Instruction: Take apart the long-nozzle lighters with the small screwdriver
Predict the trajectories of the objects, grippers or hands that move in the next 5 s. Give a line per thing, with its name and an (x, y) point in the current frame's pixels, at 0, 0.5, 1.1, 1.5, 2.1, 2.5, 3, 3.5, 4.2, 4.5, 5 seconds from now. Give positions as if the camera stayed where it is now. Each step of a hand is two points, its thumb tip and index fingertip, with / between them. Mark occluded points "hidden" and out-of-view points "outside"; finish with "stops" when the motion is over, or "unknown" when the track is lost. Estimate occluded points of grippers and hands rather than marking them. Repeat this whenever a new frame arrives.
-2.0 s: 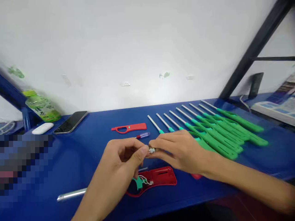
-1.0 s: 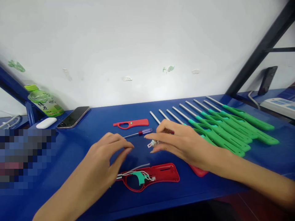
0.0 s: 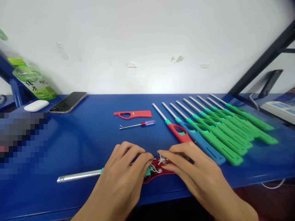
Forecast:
clear lighter fuel tank: (169, 160) (169, 161) (169, 161) (169, 162) (169, 163) (169, 163) (168, 165) (168, 166) (169, 167) (170, 162) (169, 166)
left hand: (145, 160)/(153, 161) (146, 161)/(154, 163) (146, 161)/(155, 164) (146, 162)/(154, 165) (142, 164)/(154, 166) (142, 163)/(154, 165) (144, 167)/(156, 167) (147, 166)/(157, 169) (147, 167)/(157, 168) (149, 162)/(156, 163) (148, 166)/(157, 169)
right hand: (173, 163)/(160, 153) (170, 165)/(158, 155) (170, 165)/(159, 154) (170, 166)/(159, 155) (169, 167)/(159, 155) (170, 168)/(159, 156) (169, 168)/(159, 159) (169, 169)/(161, 161) (170, 170)/(161, 158) (174, 163)/(167, 161) (178, 168)/(168, 167)

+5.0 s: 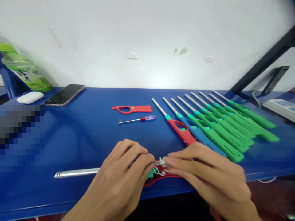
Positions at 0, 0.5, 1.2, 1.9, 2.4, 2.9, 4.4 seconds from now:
red long-nozzle lighter: (138, 171) (137, 171) (137, 169) (137, 171) (138, 171) (136, 172) (130, 161)
clear lighter fuel tank: (169, 162) (168, 162) (168, 161) (168, 163) (168, 165) (168, 165) (160, 155)
left hand: (146, 161)/(156, 164) (145, 163)/(156, 166) (137, 167)/(143, 154) (127, 170)/(140, 165) (128, 188)/(142, 169) (142, 187)/(151, 165) (129, 178)/(146, 157)
right hand: (178, 164)/(168, 162) (177, 164)/(164, 164) (174, 167)/(166, 158) (172, 166)/(163, 159) (179, 167)/(162, 161) (176, 166)/(167, 166) (139, 117)/(137, 112)

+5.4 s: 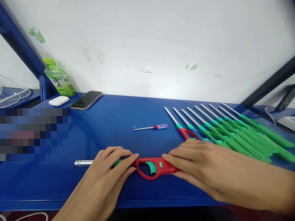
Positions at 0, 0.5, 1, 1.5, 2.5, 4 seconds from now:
red long-nozzle lighter: (143, 166) (142, 166) (143, 167) (140, 167) (141, 176) (133, 164)
red lighter casing half: (160, 166) (159, 167) (160, 168) (158, 168) (162, 178) hidden
left hand: (130, 167)/(140, 157) (122, 162)/(139, 156) (125, 170)/(128, 150) (122, 164)/(133, 150) (108, 178)/(132, 169) (132, 171)/(141, 149)

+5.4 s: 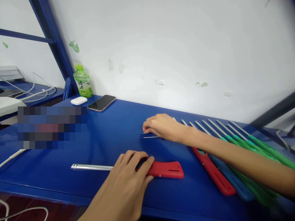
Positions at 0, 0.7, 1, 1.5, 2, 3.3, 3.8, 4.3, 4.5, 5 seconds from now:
small purple-handled screwdriver: (156, 137) (156, 137) (156, 137) (156, 137) (156, 137) (156, 137) (165, 131) (228, 132) (214, 137) (204, 144)
tiny silver screw: hidden (151, 133) (174, 154) (179, 164) stops
left hand: (146, 173)/(156, 159) (146, 172)/(156, 157) (146, 173)/(155, 158) (147, 173)/(156, 158) (147, 173)/(156, 157) (154, 176)/(158, 157) (146, 173)/(156, 157) stops

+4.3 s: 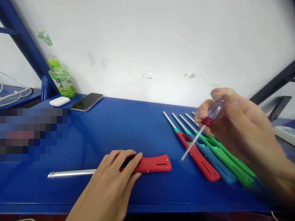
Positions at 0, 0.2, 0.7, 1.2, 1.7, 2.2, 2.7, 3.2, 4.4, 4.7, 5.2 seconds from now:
small purple-handled screwdriver: (206, 123) (192, 130) (184, 138) (182, 140) (180, 144) (181, 146) (180, 147) (184, 145) (182, 149) (182, 145) (181, 147)
left hand: (134, 172)/(143, 154) (134, 171)/(143, 154) (134, 172)/(143, 155) (134, 173)/(144, 154) (134, 173)/(145, 154) (142, 174)/(147, 155) (135, 171)/(146, 154) (135, 172)/(146, 154) (136, 173)/(146, 155) (146, 175)/(147, 155) (134, 174)/(146, 155)
right hand: (223, 94)/(213, 105) (211, 106)/(204, 114) (193, 118)/(192, 125) (192, 125)/(192, 129) (188, 133)/(174, 127) (189, 139)/(174, 131) (180, 148)/(175, 140) (184, 141)/(177, 126) (188, 143)/(173, 137) (187, 138)/(173, 130) (182, 146)/(178, 137)

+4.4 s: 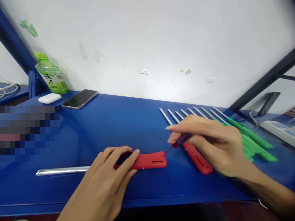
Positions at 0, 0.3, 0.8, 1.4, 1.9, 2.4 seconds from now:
left hand: (131, 169)/(141, 151) (140, 171)/(142, 151) (129, 170)/(141, 151) stops
right hand: (182, 137)/(166, 131) (181, 133)/(166, 125) (175, 141)/(171, 132) (182, 136)/(170, 136) (182, 139)/(169, 138) (179, 136)/(170, 132)

